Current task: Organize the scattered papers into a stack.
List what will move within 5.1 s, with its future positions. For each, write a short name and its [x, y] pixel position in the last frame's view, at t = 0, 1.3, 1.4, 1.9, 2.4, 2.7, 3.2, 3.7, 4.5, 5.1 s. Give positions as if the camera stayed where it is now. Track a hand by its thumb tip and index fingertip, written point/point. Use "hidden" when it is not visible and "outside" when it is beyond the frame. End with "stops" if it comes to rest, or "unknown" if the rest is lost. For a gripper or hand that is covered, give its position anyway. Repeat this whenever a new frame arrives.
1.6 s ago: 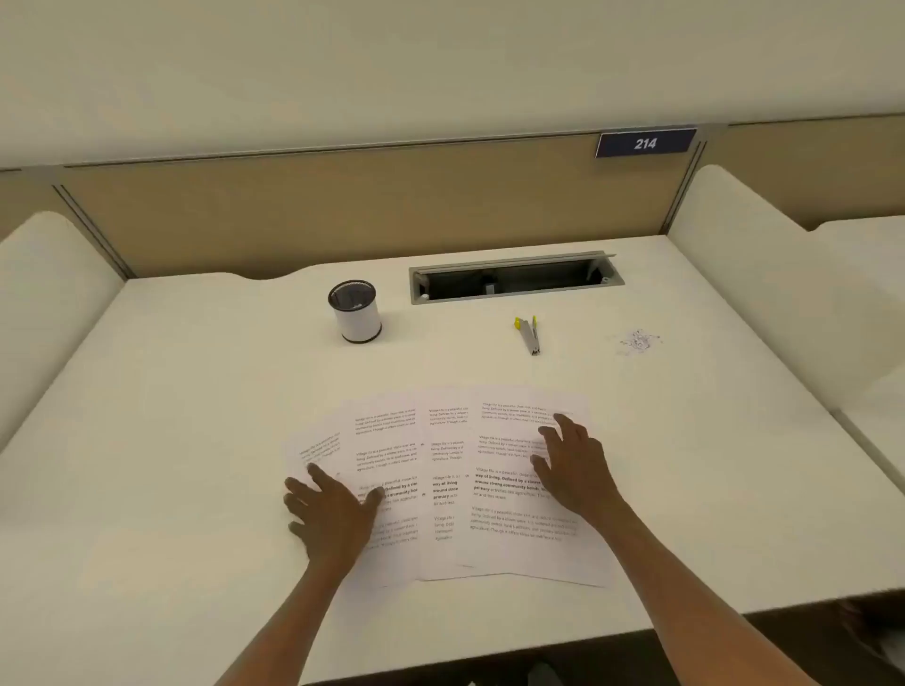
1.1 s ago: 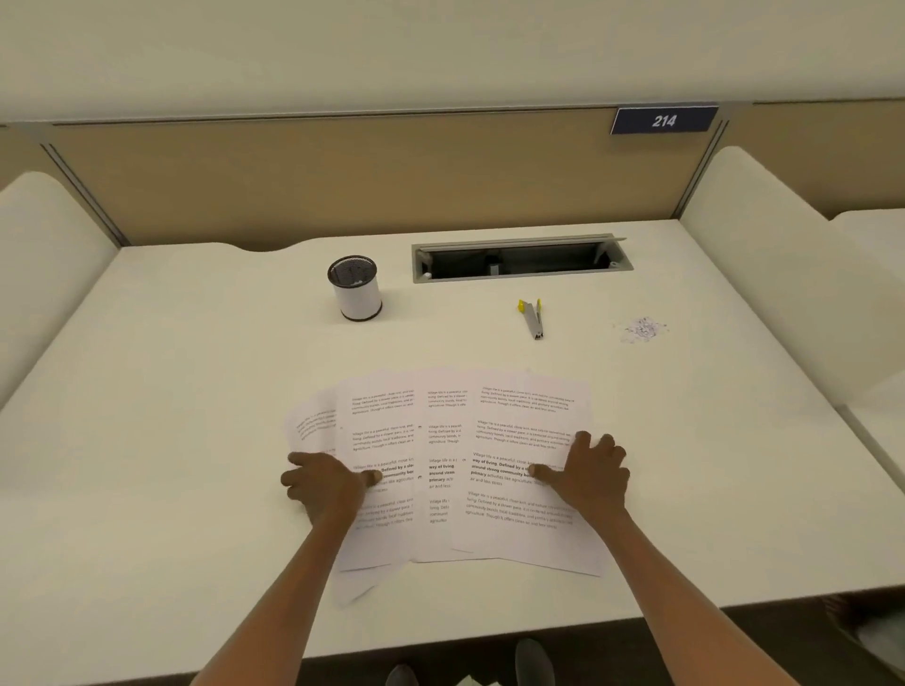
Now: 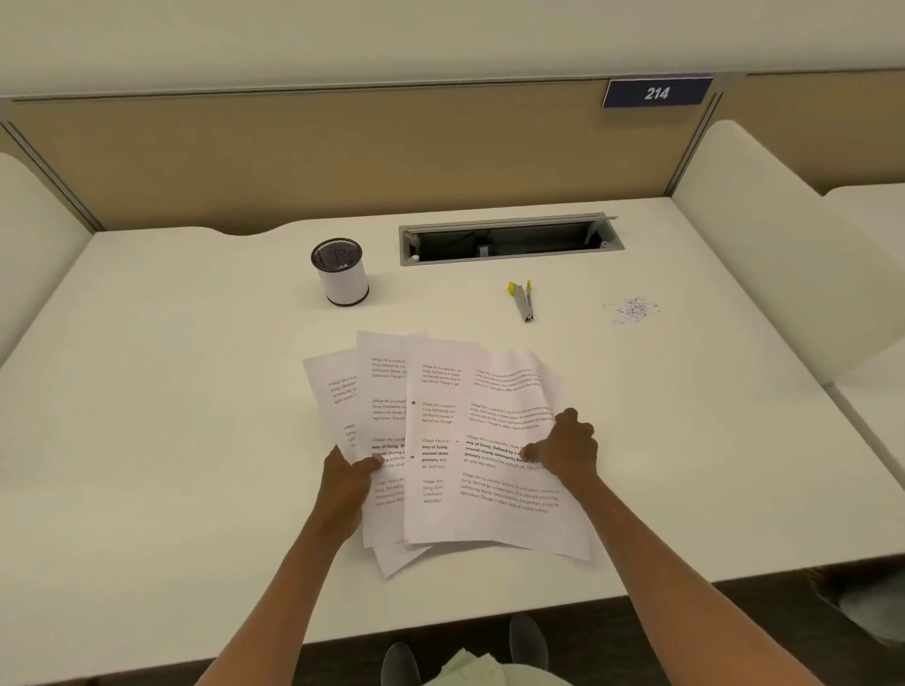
printed white paper sheets: [452, 446] [457, 328] [455, 323] [450, 360] [446, 352] [441, 360] [404, 311] [436, 367] [422, 365] [418, 336]
left hand: [382, 463]/[384, 438] [411, 372]/[397, 344] [409, 369]/[391, 339] [416, 369]/[403, 348] [423, 369]/[410, 336] [413, 368]/[409, 351] [401, 348]/[401, 347] [348, 355]/[347, 347] [377, 402]/[356, 381] [391, 391]/[368, 371]
right hand: [519, 455]/[562, 428] [514, 367]/[525, 346] [512, 365]/[523, 342] [495, 362]/[502, 344] [476, 361]/[484, 339] [478, 379]/[482, 362] [481, 348]/[479, 332] [506, 362]/[501, 345] [483, 382]/[486, 360] [498, 338]/[540, 332]

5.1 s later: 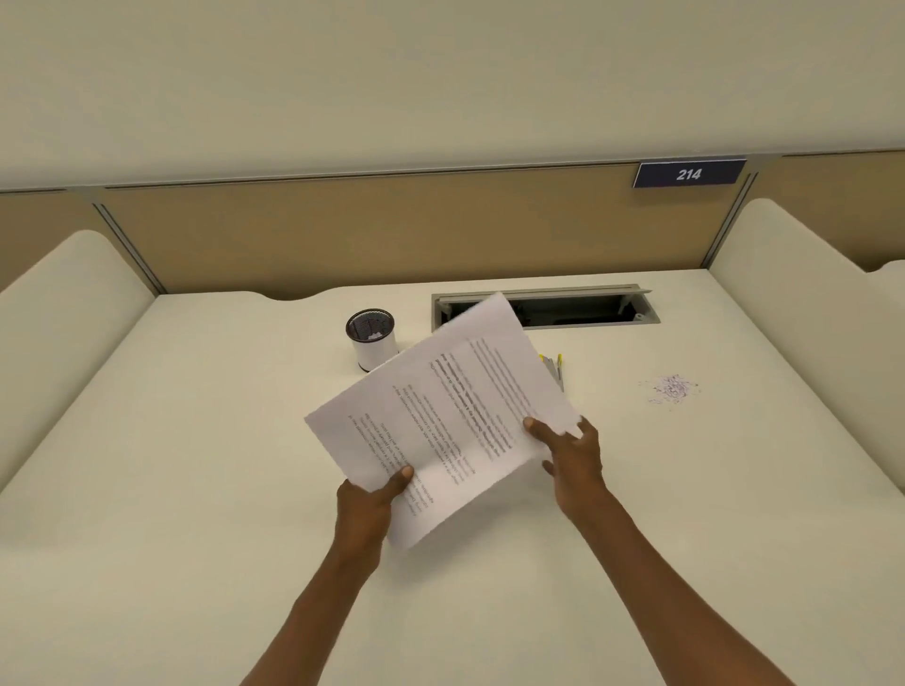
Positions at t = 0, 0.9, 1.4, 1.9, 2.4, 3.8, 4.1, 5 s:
printed white paper sheets: [444, 414] [468, 428] [468, 446] [451, 427] [437, 388] [457, 445] [455, 453] [478, 408]
left hand: [413, 474]/[392, 450] [430, 430]/[426, 413] [438, 471]/[427, 453] [430, 462]/[421, 445] [457, 439]/[438, 420] [410, 486]/[394, 463] [414, 487]/[396, 465] [393, 437]/[404, 439]
right hand: [525, 423]/[570, 414] [508, 434]/[506, 412] [500, 468]/[500, 442] [505, 464]/[506, 443] [496, 424]/[504, 403] [523, 472]/[531, 455] [532, 459]/[538, 440] [506, 416]/[513, 397]

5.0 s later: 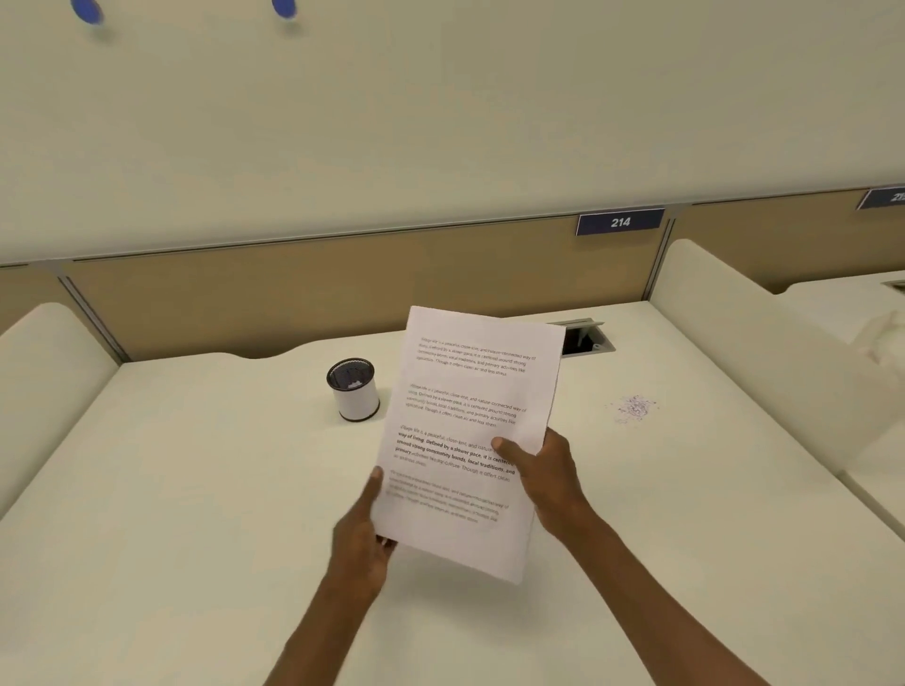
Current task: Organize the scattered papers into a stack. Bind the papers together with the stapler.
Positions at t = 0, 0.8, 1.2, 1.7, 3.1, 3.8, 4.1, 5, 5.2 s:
printed white paper sheets: [467, 438] [458, 474] [458, 478] [424, 500] [450, 485] [446, 492] [451, 487] [458, 476] [454, 475]
small gray and yellow stapler: [529, 398] [529, 398] [529, 398] [529, 398] [487, 364] [468, 388] [470, 386] [469, 379] [467, 377]
left hand: [388, 476]/[398, 477] [372, 392]/[377, 386] [372, 392]/[375, 391] [353, 423]/[355, 420] [429, 403]/[433, 398] [443, 406]/[449, 397] [442, 403]/[447, 393] [440, 398]/[443, 389] [445, 397]/[440, 385]
right hand: [494, 443]/[498, 424] [491, 476]/[492, 457] [493, 472]/[489, 454] [454, 494]/[456, 475] [484, 375]/[479, 373] [463, 403]/[453, 395] [463, 399]/[450, 392] [461, 390]/[448, 385] [459, 389]/[445, 384]

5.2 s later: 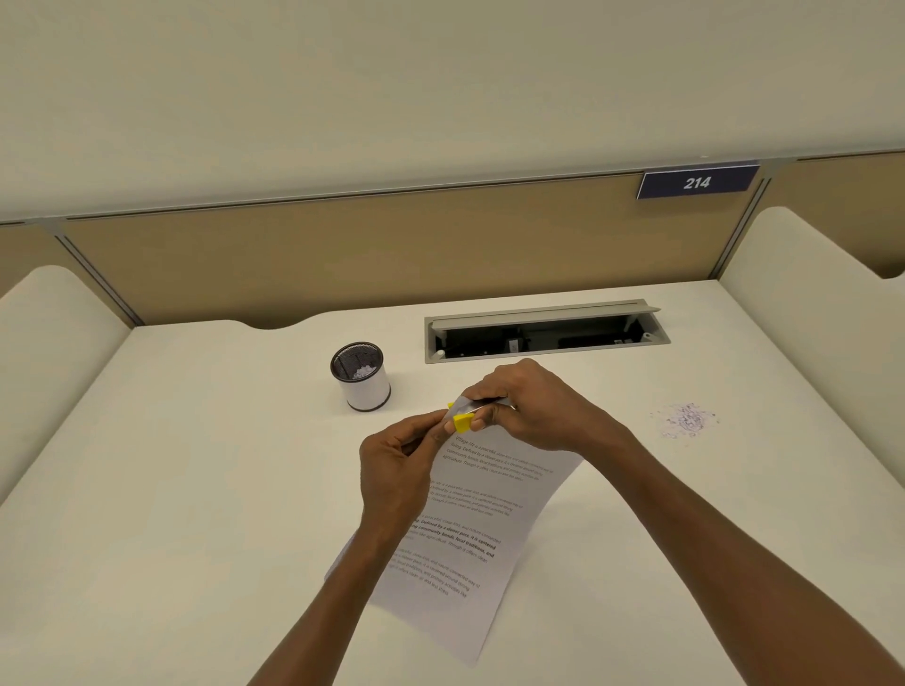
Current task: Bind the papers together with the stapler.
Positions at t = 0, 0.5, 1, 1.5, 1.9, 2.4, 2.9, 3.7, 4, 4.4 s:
printed white paper sheets: [455, 526] [459, 530] [457, 528] [458, 528] [444, 537] [442, 541] [441, 541] [432, 554] [441, 546] [443, 544]
small gray and yellow stapler: [477, 412] [476, 415] [474, 416] [474, 416] [481, 416] [549, 408] [544, 410] stops
left hand: [451, 424]/[447, 407] [452, 428]/[447, 410] [451, 430]/[447, 411] [452, 428]/[449, 413] [430, 435]/[441, 428] [417, 438]/[420, 434] [410, 440]/[408, 439] [387, 430]/[397, 429] [372, 431]/[382, 434] [364, 435]/[365, 437]
right hand: [470, 415]/[453, 406] [469, 417]/[453, 409] [469, 413]/[454, 402] [465, 420]/[450, 410] [471, 430]/[465, 404] [550, 421]/[554, 410] [541, 417]/[555, 421] [485, 453]/[480, 435] [486, 443]/[480, 430] [487, 444]/[482, 433]

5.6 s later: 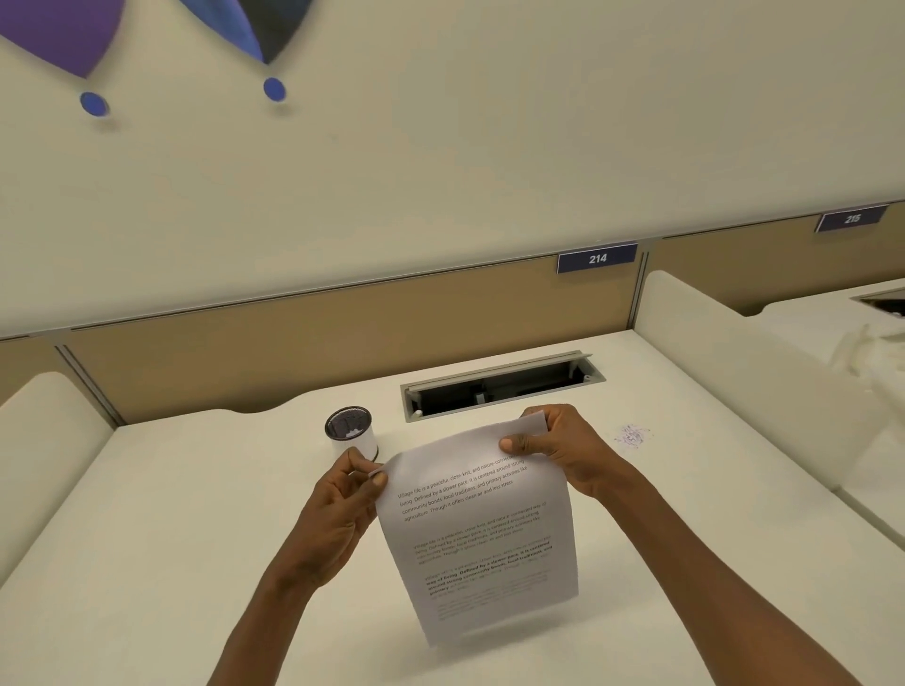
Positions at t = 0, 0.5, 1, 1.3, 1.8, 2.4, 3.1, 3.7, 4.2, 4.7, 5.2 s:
printed white paper sheets: [484, 535] [486, 540] [521, 479] [534, 485] [493, 454] [519, 499] [461, 496] [457, 486] [432, 533] [491, 559] [499, 567]
left hand: [388, 473]/[374, 483] [379, 467]/[385, 465] [393, 409]/[401, 388] [391, 394]/[403, 367] [424, 389]/[428, 376] [454, 372]/[438, 347] [427, 376]/[446, 378] [427, 385]/[447, 391] [371, 434]/[372, 443] [415, 494]/[419, 505] [423, 505]/[427, 516]
right hand: [501, 444]/[511, 440] [509, 442]/[515, 434] [574, 387]/[567, 366] [593, 355]/[588, 343] [547, 347]/[585, 273] [481, 362]/[471, 349] [475, 375]/[465, 363] [465, 385]/[454, 373] [466, 486]/[494, 494] [490, 511]/[526, 484] [513, 466]/[523, 470]

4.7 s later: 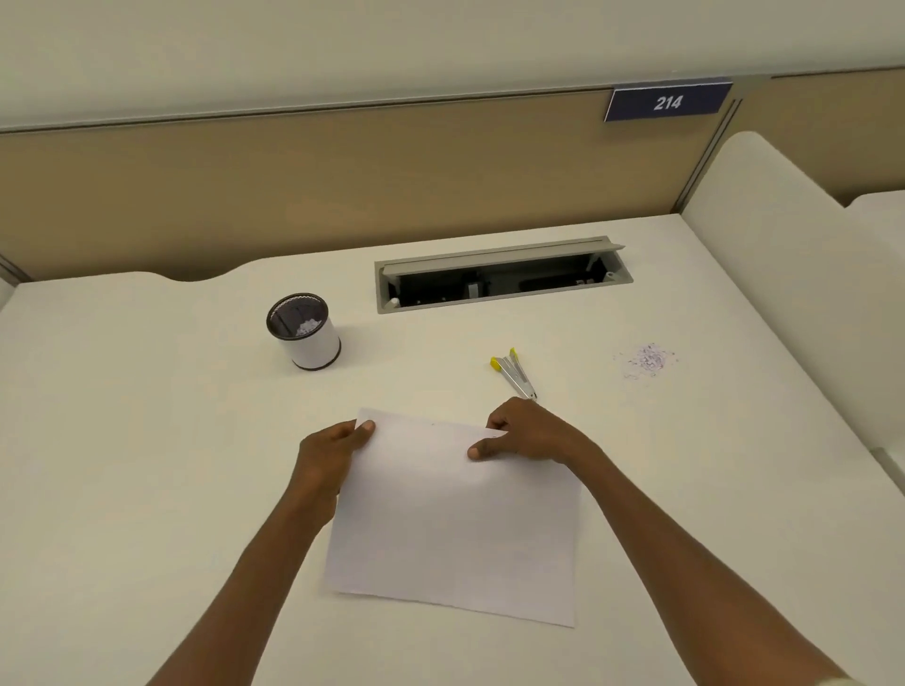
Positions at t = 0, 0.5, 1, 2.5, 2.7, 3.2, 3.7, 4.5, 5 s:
printed white paper sheets: [460, 512] [469, 509] [467, 509] [449, 549] [451, 549] [455, 561] [448, 555] [452, 545] [451, 561]
small gray and yellow stapler: [515, 375] [504, 364] [489, 363] [412, 427] [410, 426] [418, 426] [413, 433] [412, 436] [405, 440]
left hand: [374, 425]/[378, 436] [386, 430]/[391, 442] [384, 430]/[392, 430] [385, 437]/[396, 440] [384, 439]/[394, 447] [389, 449]/[400, 453] [381, 434]/[392, 438] [382, 432]/[392, 440] [381, 438]/[392, 446]
right hand: [465, 455]/[515, 428] [502, 389]/[513, 397] [485, 367]/[503, 341] [406, 440]/[407, 431] [403, 437]/[408, 432] [410, 423]/[418, 439] [410, 433]/[406, 421] [413, 436]/[404, 423] [416, 434]/[402, 428]

